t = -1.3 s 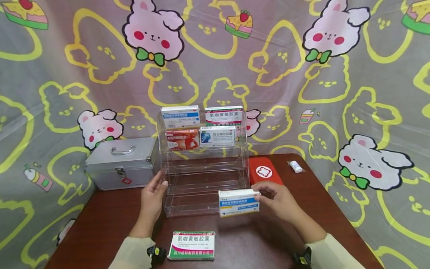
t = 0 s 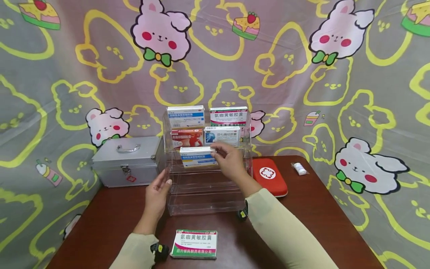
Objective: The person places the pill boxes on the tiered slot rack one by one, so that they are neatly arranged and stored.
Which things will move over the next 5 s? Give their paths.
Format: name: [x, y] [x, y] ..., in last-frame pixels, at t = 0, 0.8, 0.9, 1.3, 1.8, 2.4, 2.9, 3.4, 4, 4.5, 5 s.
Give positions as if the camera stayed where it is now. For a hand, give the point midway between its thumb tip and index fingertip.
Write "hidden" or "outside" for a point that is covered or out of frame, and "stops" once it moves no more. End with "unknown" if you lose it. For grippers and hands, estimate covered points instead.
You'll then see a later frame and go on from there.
white and blue pill box with yellow stripe: [198, 157] [186, 160] stops
white, green and pink pill box: [195, 244] [195, 244] [195, 244] [195, 244] [195, 244] [195, 244] [195, 244] [202, 238] [224, 229] [232, 162] [229, 146]
right hand: [210, 151] [199, 153] [200, 153] [208, 174] [212, 226] [211, 238] [209, 244] [215, 237] [235, 217] [247, 159] [242, 142]

